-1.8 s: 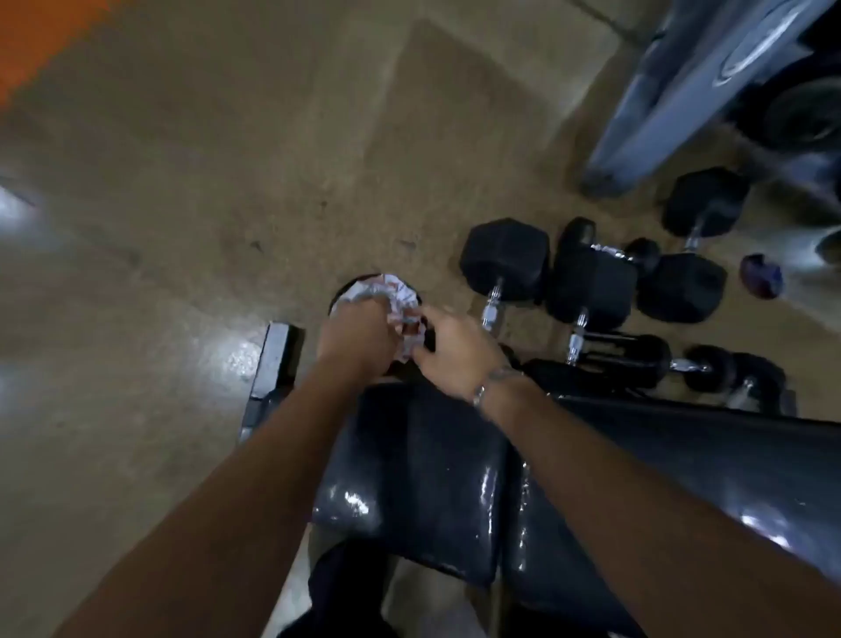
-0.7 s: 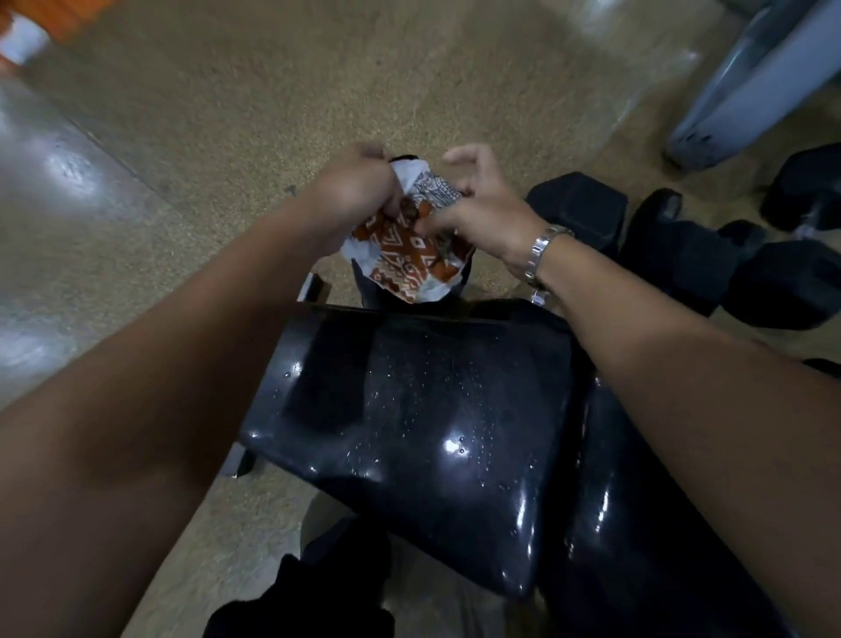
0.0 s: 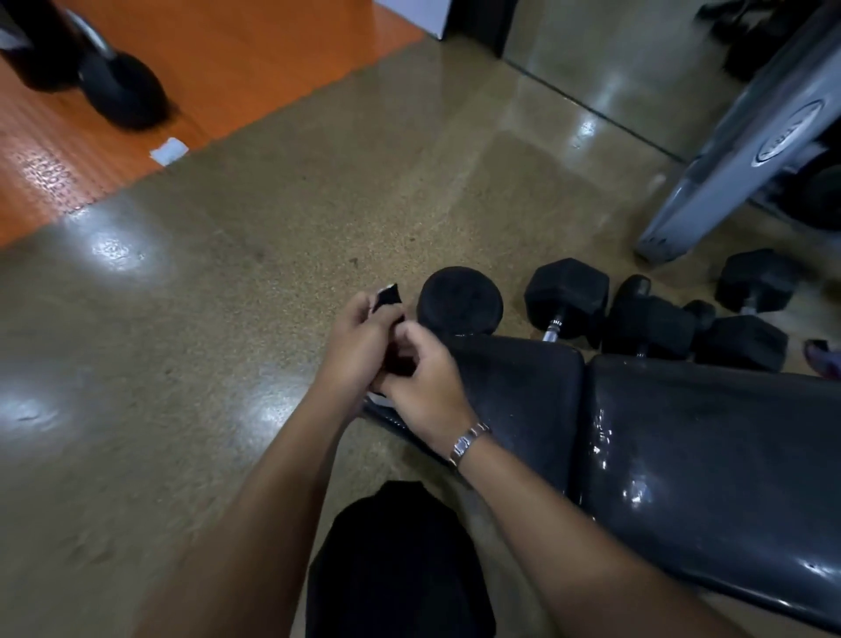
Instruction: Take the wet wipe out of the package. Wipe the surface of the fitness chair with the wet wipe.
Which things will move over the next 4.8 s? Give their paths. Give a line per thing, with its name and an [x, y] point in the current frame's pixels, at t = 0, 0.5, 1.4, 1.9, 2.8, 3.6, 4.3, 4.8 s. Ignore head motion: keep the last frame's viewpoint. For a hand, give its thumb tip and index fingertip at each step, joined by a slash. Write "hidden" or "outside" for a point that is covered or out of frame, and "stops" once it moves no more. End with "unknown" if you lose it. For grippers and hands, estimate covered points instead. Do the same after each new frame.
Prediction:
white and orange patterned wipe cloth: [381, 345] [367, 340] [384, 325] [394, 315] [378, 384] [397, 404] [404, 396] [418, 333]
left hand: [403, 307]/[391, 319] [375, 359]/[376, 345] [379, 343]/[397, 332] [388, 332]/[403, 321] [379, 405]/[398, 379] [386, 415]/[420, 406] [397, 411]/[426, 410] [408, 351]/[427, 343]
right hand: [372, 374]/[372, 346] [456, 415]/[448, 400] [463, 426]/[467, 385] stops

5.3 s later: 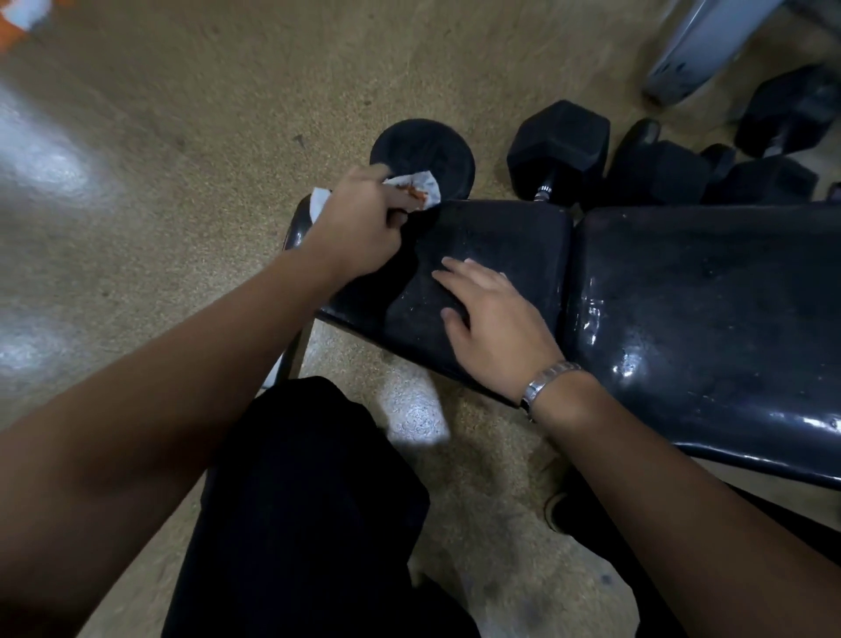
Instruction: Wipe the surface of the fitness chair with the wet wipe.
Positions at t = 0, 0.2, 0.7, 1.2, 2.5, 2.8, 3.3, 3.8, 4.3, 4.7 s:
white and orange patterned wipe cloth: [402, 192] [387, 216] [416, 202] [428, 256] [469, 347] [482, 334] [501, 368] [531, 349] [518, 361] [498, 351]
left hand: [395, 224]/[416, 215] [375, 236]/[401, 229] [408, 231]/[425, 215] [413, 284]/[432, 276] [447, 371]/[479, 361] [466, 364]/[494, 348] [481, 394]/[516, 380] [501, 386]/[529, 367] [485, 385]/[525, 371] [474, 364]/[509, 366]
right hand: [450, 306]/[438, 268] [479, 298]/[456, 281] [498, 308]/[483, 279] [504, 311]/[482, 279] [529, 298]/[492, 264] [559, 292]/[518, 264] [585, 285]/[542, 259] [611, 281]/[573, 257] [580, 278]/[545, 258] [587, 264]/[547, 247]

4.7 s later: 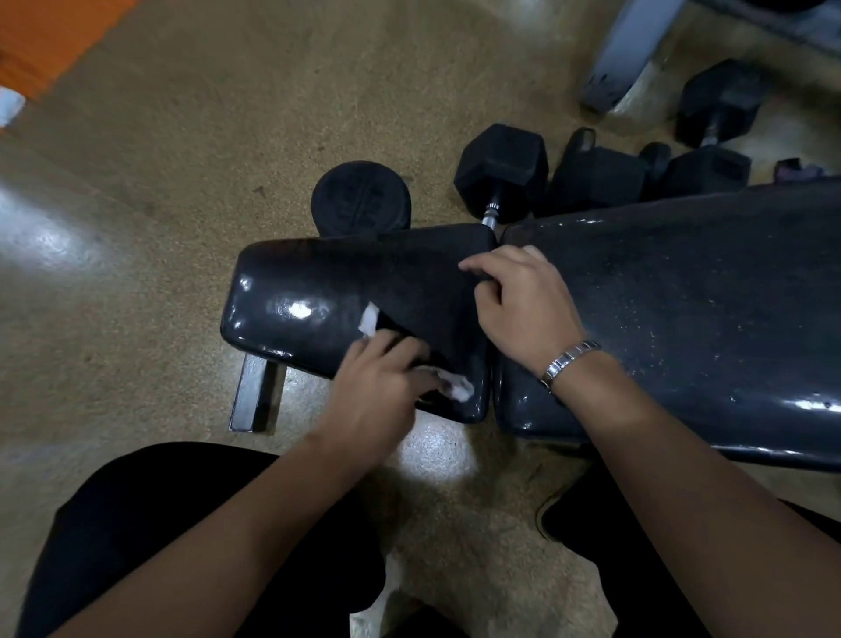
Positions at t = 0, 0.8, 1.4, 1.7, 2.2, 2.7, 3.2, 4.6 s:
white and orange patterned wipe cloth: [428, 370] [426, 313] [389, 311] [398, 298] [387, 241] [422, 252] [435, 252] [470, 307]
left hand: [404, 384]/[442, 382] [409, 344]/[438, 324] [393, 365]/[423, 352] [408, 344]/[436, 332] [367, 276]/[401, 265] [414, 297]/[437, 300] [430, 294]/[442, 300] [477, 383]/[490, 358]
right hand: [489, 279]/[460, 267] [487, 278]/[462, 266] [486, 288]/[456, 275] [484, 290]/[458, 277] [488, 291]/[456, 277] [522, 268]/[489, 259] [549, 256]/[522, 243] [552, 275]/[537, 261]

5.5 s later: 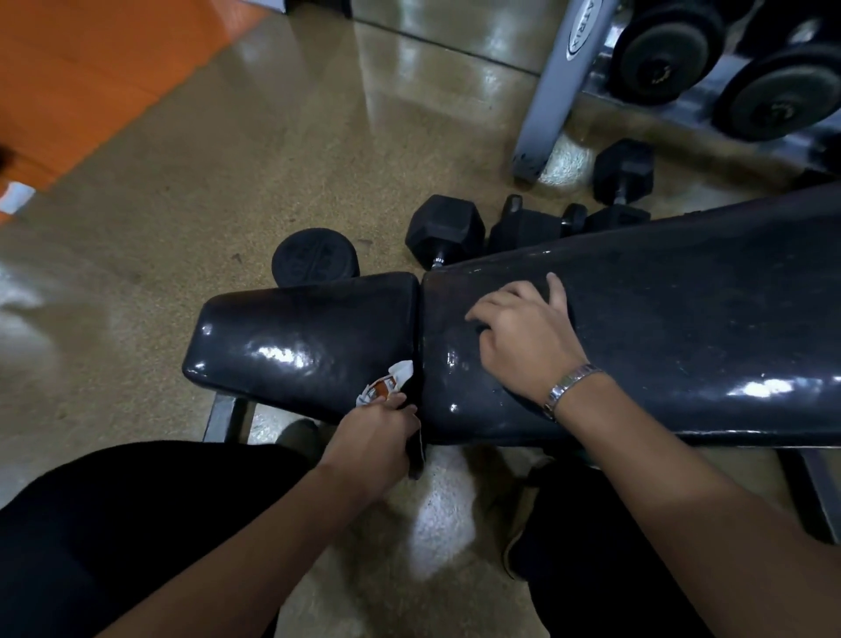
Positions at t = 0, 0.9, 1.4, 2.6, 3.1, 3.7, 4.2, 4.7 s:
white and orange patterned wipe cloth: [388, 392] [417, 391] [434, 391] [427, 336] [427, 345] [430, 286] [432, 279] [446, 290]
left hand: [409, 445]/[423, 423] [440, 407]/[436, 381] [456, 396]/[434, 359] [442, 347]/[436, 312] [445, 360]/[439, 322] [445, 297]/[446, 270] [452, 288]/[459, 264] [466, 307]/[482, 281]
right hand: [491, 332]/[470, 322] [519, 343]/[502, 324] [517, 341]/[504, 325] [511, 339]/[505, 330] [512, 341]/[507, 333] [511, 336]/[505, 331] [518, 340]/[504, 333] [518, 342]/[505, 335]

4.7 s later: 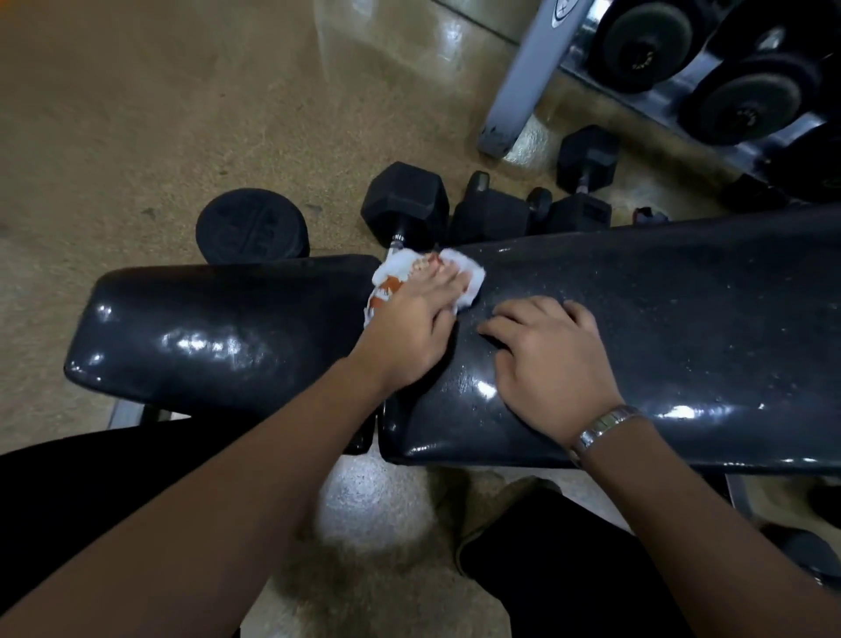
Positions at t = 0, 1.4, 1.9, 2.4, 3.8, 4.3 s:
white and orange patterned wipe cloth: [420, 281] [431, 276] [453, 318] [430, 292] [455, 337] [450, 368]
left hand: [444, 304]/[461, 273] [455, 298]/[472, 270] [475, 342]/[501, 311] [446, 313]/[467, 282] [482, 364]/[502, 331] [456, 392]/[490, 366]
right hand: [504, 351]/[488, 340] [519, 357]/[487, 327] [572, 342]/[561, 301] stops

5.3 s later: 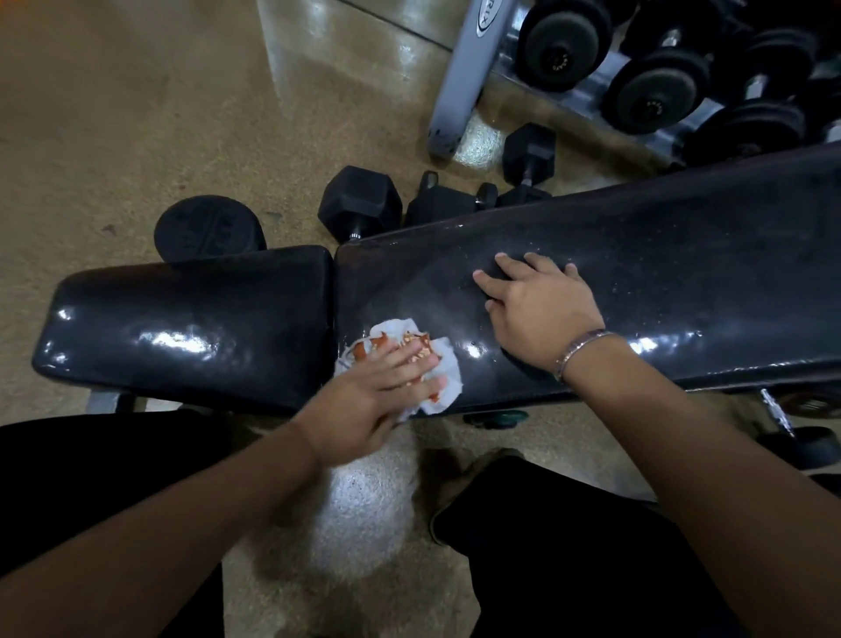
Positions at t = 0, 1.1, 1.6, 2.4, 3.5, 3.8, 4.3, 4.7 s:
white and orange patterned wipe cloth: [401, 367] [447, 356] [495, 338] [474, 322] [431, 263] [446, 274] [435, 229] [462, 226]
left hand: [407, 401]/[443, 376] [458, 382]/[485, 350] [523, 362]/[539, 328] [491, 353]/[514, 327] [448, 280]/[468, 253] [460, 294]/[483, 269] [456, 241]/[468, 217] [485, 238]/[496, 212]
right hand: [492, 301]/[478, 271] [572, 293]/[562, 266] [567, 296]/[558, 271] [567, 295]/[558, 266] [568, 296]/[561, 270] [567, 296]/[560, 269] [567, 293]/[558, 264] [605, 273]/[584, 239]

